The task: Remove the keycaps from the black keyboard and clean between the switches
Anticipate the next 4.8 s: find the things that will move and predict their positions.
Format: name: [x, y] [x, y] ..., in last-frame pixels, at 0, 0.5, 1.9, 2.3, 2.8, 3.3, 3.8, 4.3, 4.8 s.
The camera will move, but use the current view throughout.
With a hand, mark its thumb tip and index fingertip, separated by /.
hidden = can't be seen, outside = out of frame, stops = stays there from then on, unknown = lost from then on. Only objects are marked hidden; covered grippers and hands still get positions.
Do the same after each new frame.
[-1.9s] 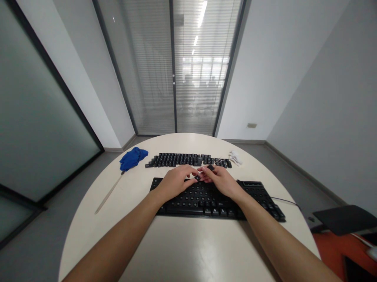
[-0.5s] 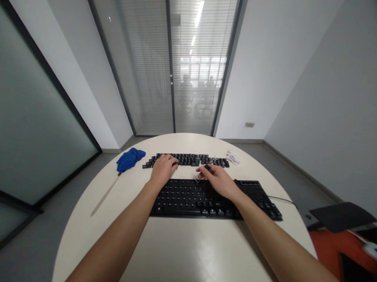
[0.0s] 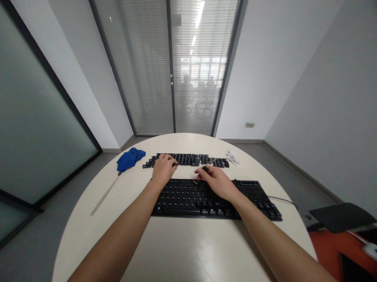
wire keycap puller: [206, 169] [206, 170] [201, 189] [201, 187] [205, 175] [208, 171] stops
small black keycap: hidden hidden hidden [197, 201] [197, 188] [195, 178] [196, 178] [198, 180] [180, 158]
left hand: [176, 166]/[177, 164] [175, 167]/[176, 164] [186, 196]/[191, 183] [186, 197]/[192, 183] [191, 192]/[194, 182] [196, 182]/[197, 179] [195, 181]/[199, 176] [198, 182]/[200, 179] [184, 159]/[183, 157]
right hand: [198, 169]/[196, 176] [197, 170]/[197, 179] [195, 197]/[202, 204] [195, 195]/[201, 203] [197, 178]/[198, 186] [198, 172]/[199, 181] [198, 169]/[197, 176] [198, 168]/[198, 174] [200, 168]/[198, 178]

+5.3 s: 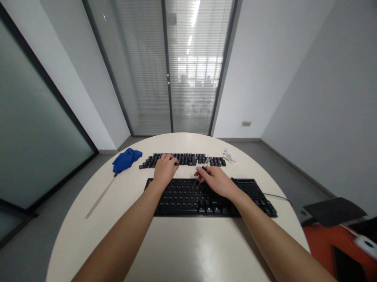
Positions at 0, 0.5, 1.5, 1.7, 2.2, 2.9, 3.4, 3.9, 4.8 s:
wire keycap puller: [204, 170] [205, 174] [203, 191] [203, 189] [205, 185] [207, 169] stops
small black keycap: hidden hidden hidden hidden [202, 199] [196, 179] [194, 178] [196, 180] [180, 165]
left hand: [177, 166]/[178, 164] [176, 167]/[178, 164] [191, 182]/[195, 181] [194, 190]/[199, 192] [192, 188]/[197, 192] [195, 182]/[196, 178] [195, 182]/[199, 177] [197, 183]/[200, 180] [180, 167]/[182, 164]
right hand: [196, 167]/[195, 178] [197, 176]/[198, 182] [198, 203]/[196, 201] [199, 198]/[205, 200] [198, 193]/[202, 200] [198, 170]/[199, 179] [195, 170]/[198, 179] [196, 170]/[199, 178] [199, 166]/[199, 176]

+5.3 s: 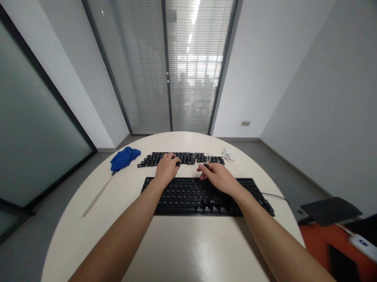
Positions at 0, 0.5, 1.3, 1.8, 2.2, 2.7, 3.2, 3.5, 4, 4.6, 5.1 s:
black keyboard: [204, 196] [204, 196] [198, 194] [194, 193] stops
wire keycap puller: [207, 166] [207, 173] [199, 188] [198, 184] [199, 182] [202, 169] stops
small black keycap: hidden hidden hidden hidden [196, 196] [192, 180] [191, 178] [191, 179] [192, 183] [189, 174] [183, 163]
left hand: [177, 167]/[180, 162] [181, 165]/[183, 163] [190, 184]/[194, 178] [187, 183]/[192, 182] [187, 184]/[192, 184] [191, 185]/[191, 181] [189, 181]/[191, 177] [190, 182]/[194, 178] [192, 184]/[194, 182] [189, 177]/[190, 175] [184, 166]/[184, 163]
right hand: [199, 165]/[200, 177] [200, 175]/[203, 185] [194, 198]/[201, 201] [192, 191]/[203, 196] [193, 190]/[204, 197] [193, 173]/[195, 179] [192, 171]/[193, 181] [192, 170]/[193, 179] [192, 170]/[193, 180] [196, 169]/[198, 175] [197, 170]/[199, 177]

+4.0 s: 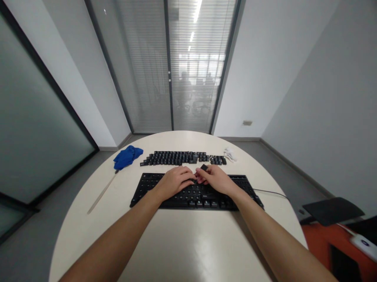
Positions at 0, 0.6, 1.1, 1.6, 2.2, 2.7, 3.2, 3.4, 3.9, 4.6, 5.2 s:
black keyboard: [196, 191] [196, 191] [196, 191] [196, 191] [196, 191] [196, 191] [189, 191] stops
wire keycap puller: [204, 168] [207, 166] [207, 167] [208, 167] [208, 170] [209, 168] [205, 169] [203, 173] [197, 178] [197, 179] [210, 177]
small black keycap: [194, 181] [192, 173] [185, 161] stops
left hand: [194, 182]/[196, 181] [192, 176]/[193, 173] [186, 164]/[187, 162] [185, 165]/[185, 163] [184, 165]/[186, 163] [195, 178]/[195, 171] [189, 188]/[192, 178] [186, 188]/[191, 179] [186, 186]/[192, 180] [183, 183]/[190, 182] [183, 182]/[190, 182]
right hand: [195, 169]/[195, 178] [198, 167]/[200, 174] [199, 169]/[201, 176] [200, 169]/[202, 175] [200, 171]/[201, 174] [202, 168]/[203, 172] [198, 168]/[200, 172] [195, 173]/[199, 176] [187, 181]/[193, 182] [184, 183]/[192, 185] [197, 190]/[206, 187]

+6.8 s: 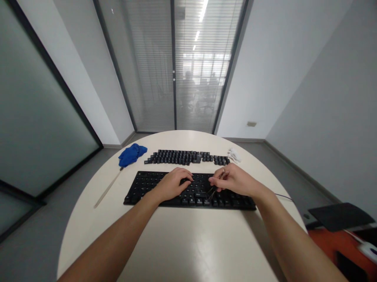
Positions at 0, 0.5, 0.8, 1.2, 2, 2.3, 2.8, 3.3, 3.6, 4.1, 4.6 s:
wire keycap puller: [219, 179] [217, 179] [216, 180] [216, 180] [209, 180] [208, 180] [206, 178] [202, 180] [201, 181] [197, 181] [198, 179]
right hand: [208, 182]/[213, 188] [214, 178]/[209, 183] [211, 180]/[207, 184] [210, 183]/[204, 183] [204, 182]/[200, 185] [202, 181]/[201, 186] [202, 178]/[201, 184] [198, 181]/[199, 186] [196, 182]/[198, 187] [190, 185]/[195, 188] [193, 180]/[195, 186]

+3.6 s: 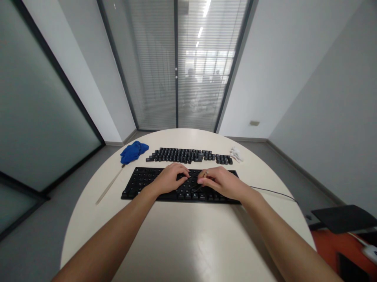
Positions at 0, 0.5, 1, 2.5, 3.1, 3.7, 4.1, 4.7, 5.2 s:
wire keycap puller: [203, 179] [199, 180] [200, 178] [207, 175] [206, 169] [206, 168] [206, 165] [199, 166] [196, 169]
wide black keycap: [200, 190] [200, 190] [200, 190] [200, 190] [200, 183] [200, 183] [200, 181] [198, 175] [198, 175]
left hand: [187, 178]/[189, 178] [187, 177]/[190, 179] [188, 178]/[189, 179] [200, 191]/[199, 190] [196, 178]/[196, 178] [197, 183]/[199, 180] [195, 178]/[200, 177] [192, 172]/[195, 171] [192, 172]/[193, 171]
right hand: [198, 181]/[200, 186] [192, 184]/[197, 187] [195, 179]/[197, 184] [200, 180]/[203, 183] [198, 172]/[198, 174] [200, 168]/[201, 179] [201, 165]/[199, 162] [203, 170]/[196, 162] [199, 183]/[191, 169]

